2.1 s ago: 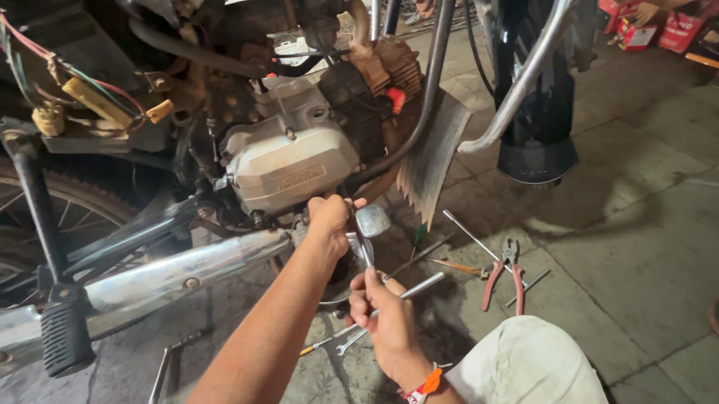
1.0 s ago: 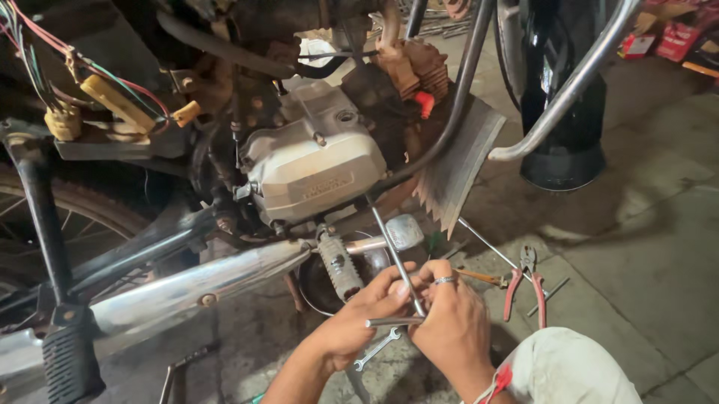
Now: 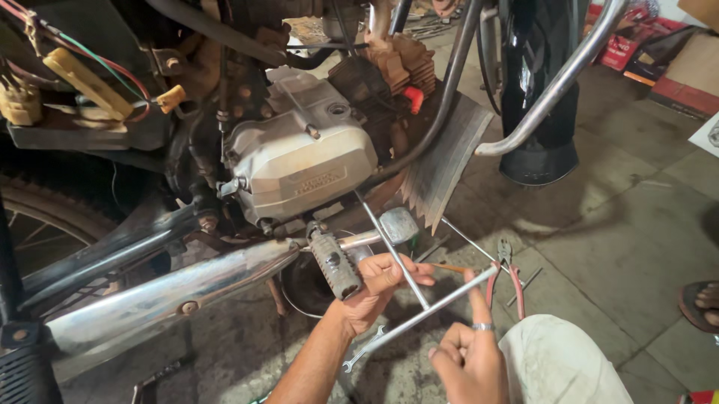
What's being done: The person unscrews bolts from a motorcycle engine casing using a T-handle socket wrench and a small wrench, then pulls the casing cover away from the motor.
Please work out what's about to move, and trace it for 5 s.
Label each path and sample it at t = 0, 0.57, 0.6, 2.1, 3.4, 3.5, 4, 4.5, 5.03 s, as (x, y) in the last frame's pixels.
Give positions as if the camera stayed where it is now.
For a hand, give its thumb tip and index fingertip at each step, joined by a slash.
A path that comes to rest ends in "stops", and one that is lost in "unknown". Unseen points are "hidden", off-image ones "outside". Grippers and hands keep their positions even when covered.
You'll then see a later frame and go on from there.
left hand: (400, 271)/(413, 271) (390, 256)/(405, 258) (390, 255)/(404, 257) (388, 252)/(403, 251) (385, 243)/(402, 245) (387, 244)/(404, 246) (387, 244)/(403, 244) (387, 239)/(403, 241) (375, 239)/(396, 246)
right hand: (433, 357)/(451, 298) (442, 360)/(451, 296) (444, 354)/(469, 282) (413, 402)/(415, 324) (424, 363)/(434, 310) (404, 379)/(402, 339) (418, 386)/(455, 316) (413, 379)/(451, 314) (411, 312)/(432, 294)

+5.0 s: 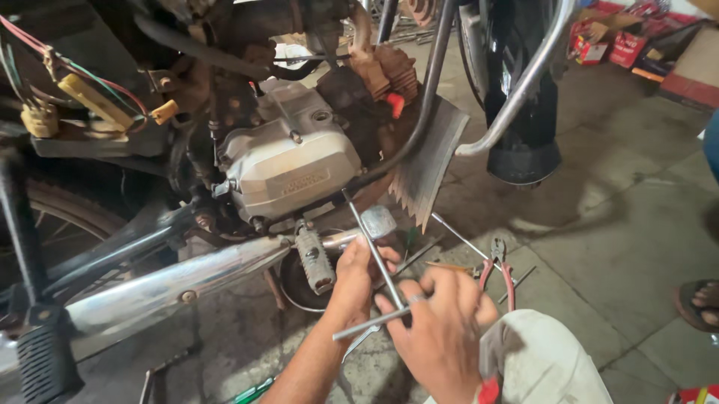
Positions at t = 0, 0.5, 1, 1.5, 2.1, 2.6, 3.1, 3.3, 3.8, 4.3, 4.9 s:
steel T-handle socket wrench: (385, 276) (381, 267) (380, 272) (382, 276) (370, 292) (355, 284) (353, 296) (347, 297) (352, 288) (344, 291) (350, 286)
left hand: (362, 236)/(383, 244) (364, 203)/(329, 201) (353, 196)/(328, 195) (350, 204)/(317, 201) (392, 297)/(348, 269) (356, 294)/(351, 272) (341, 324)/(347, 297) (303, 311)/(310, 323) (346, 290)/(359, 274) (336, 292)/(351, 276) (346, 282)/(368, 267)
right hand: (387, 303)/(406, 286) (385, 280)/(389, 281) (374, 281)/(371, 284) (383, 281)/(370, 287) (392, 309)/(382, 319) (364, 294)/(348, 294) (361, 296)/(348, 303) (347, 301)/(335, 306) (356, 296)/(347, 310) (342, 300)/(329, 312) (371, 282)/(357, 301)

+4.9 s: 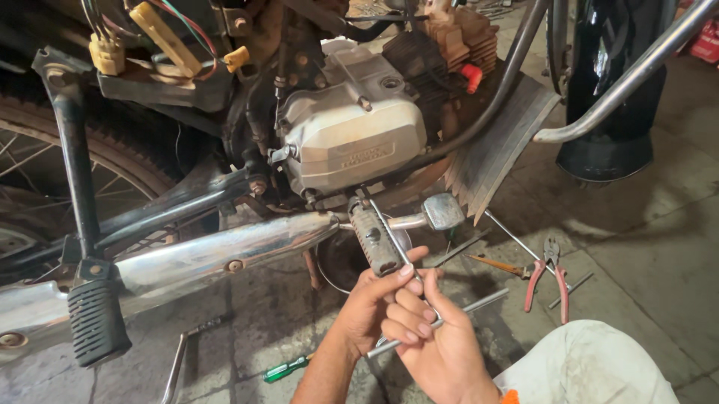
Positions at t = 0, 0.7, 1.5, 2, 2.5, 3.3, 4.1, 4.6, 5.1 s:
steel T-handle socket wrench: (410, 272) (412, 281) (417, 279) (417, 282) (415, 282) (414, 290) (413, 279) (418, 284) (418, 286)
left hand: (406, 266)/(425, 254) (411, 270)/(424, 269) (410, 270)/(418, 266) (413, 274)/(417, 259) (408, 268)/(404, 236) stops
right hand: (437, 269)/(421, 288) (385, 298)/(415, 270) (435, 351)/(429, 317) (427, 389)/(416, 332) (430, 392)/(399, 349) outside/(406, 359) (445, 381)/(442, 325) (446, 361)/(453, 305) (446, 368)/(444, 321)

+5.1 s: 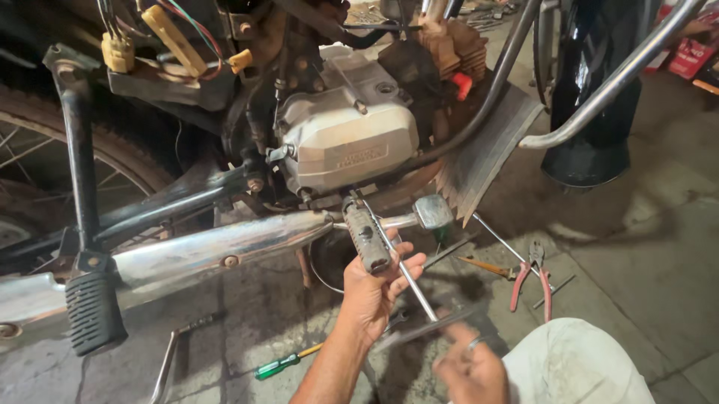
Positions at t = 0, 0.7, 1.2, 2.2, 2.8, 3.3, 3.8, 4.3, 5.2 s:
steel T-handle socket wrench: (411, 282) (408, 282) (423, 323) (363, 302) (363, 304) (367, 300) (368, 301) (362, 302) (367, 288)
left hand: (394, 252)/(394, 233) (398, 259)/(402, 249) (442, 352)/(446, 351) (349, 259)/(362, 263) (353, 259)/(363, 268) (353, 257)/(365, 269) (352, 255)/(361, 266) (348, 253)/(355, 261) (365, 264)/(373, 273)
right hand: (438, 362)/(436, 316) (442, 380)/(452, 358) outside/(439, 382) (382, 344)/(377, 323) (382, 349)/(379, 326) (389, 346)/(383, 323) (385, 339)/(378, 322) (376, 336)/(370, 315) (395, 395)/(379, 332)

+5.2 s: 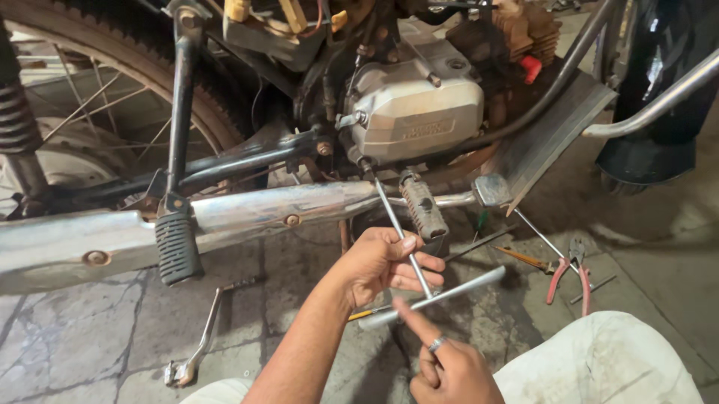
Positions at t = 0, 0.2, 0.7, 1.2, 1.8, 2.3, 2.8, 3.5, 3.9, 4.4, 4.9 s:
left hand: (414, 237)/(421, 246) (412, 233)/(420, 245) (408, 227)/(410, 220) (405, 223)/(409, 214) (401, 216)/(404, 214) (399, 215)/(405, 213) (399, 213)/(405, 211) (398, 207)/(406, 208) (392, 199)/(404, 206) stops
right hand: (430, 364)/(420, 303) (443, 346)/(469, 287) (444, 346)/(460, 286) (430, 330)/(423, 306) (429, 382)/(406, 318) (430, 353)/(442, 285) (425, 388)/(406, 322) (438, 349)/(453, 290) (413, 382)/(412, 309) (431, 351)/(451, 290) (426, 340)/(419, 312)

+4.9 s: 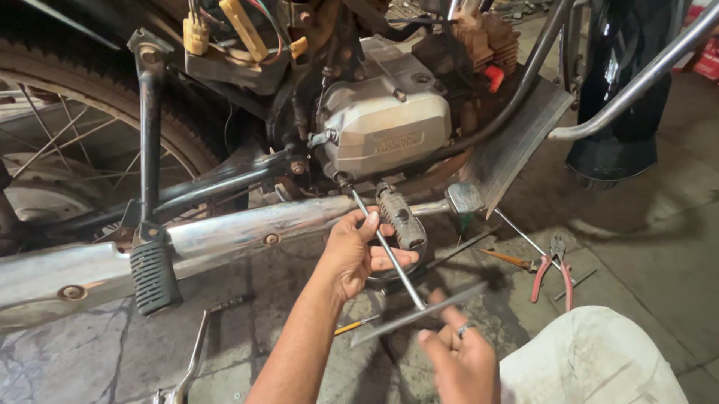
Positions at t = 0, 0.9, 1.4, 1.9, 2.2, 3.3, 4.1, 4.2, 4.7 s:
steel T-handle socket wrench: (399, 272) (422, 338) (389, 362) (391, 367) (390, 363) (367, 371) stops
long steel casing bolts: hidden hidden hidden hidden hidden (434, 311) (353, 308) (352, 305) (351, 299)
left hand: (375, 212)/(383, 213) (384, 266)/(388, 275) (337, 170)/(330, 172) (330, 157)/(335, 161) (335, 162)/(340, 161) (430, 307)/(423, 293) (334, 270)/(342, 285) (334, 269)/(342, 283) (326, 271)/(351, 276)
right hand: (415, 345)/(407, 317) outside/(400, 345) (400, 379)/(404, 369) (396, 370)/(395, 358) (394, 387)/(392, 357) (444, 303)/(439, 291) (322, 115)/(332, 112) (328, 111)/(333, 111) (336, 298)/(357, 300)

